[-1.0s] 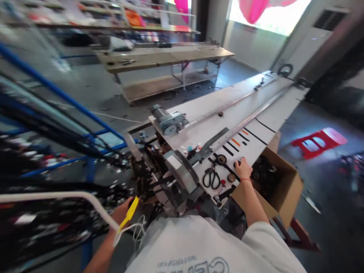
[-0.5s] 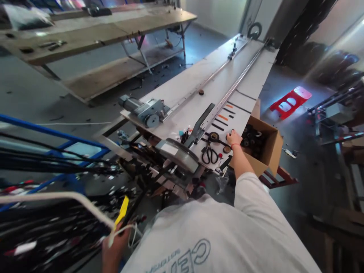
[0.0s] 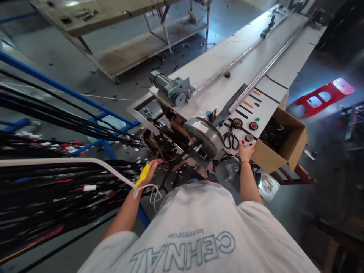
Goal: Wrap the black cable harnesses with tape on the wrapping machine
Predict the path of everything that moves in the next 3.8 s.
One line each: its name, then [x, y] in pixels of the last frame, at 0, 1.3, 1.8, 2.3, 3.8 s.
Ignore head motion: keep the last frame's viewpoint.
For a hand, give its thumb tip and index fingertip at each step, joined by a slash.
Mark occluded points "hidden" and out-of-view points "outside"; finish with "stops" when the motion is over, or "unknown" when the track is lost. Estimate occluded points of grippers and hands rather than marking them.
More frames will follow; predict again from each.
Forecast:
black cable harness: [169, 162] [188, 150] [180, 163] [185, 159] [184, 143]
left hand: [161, 161]/[164, 162] [185, 154]/[185, 159] [177, 170]/[178, 175] [181, 167]/[180, 172] [187, 148]/[173, 137]

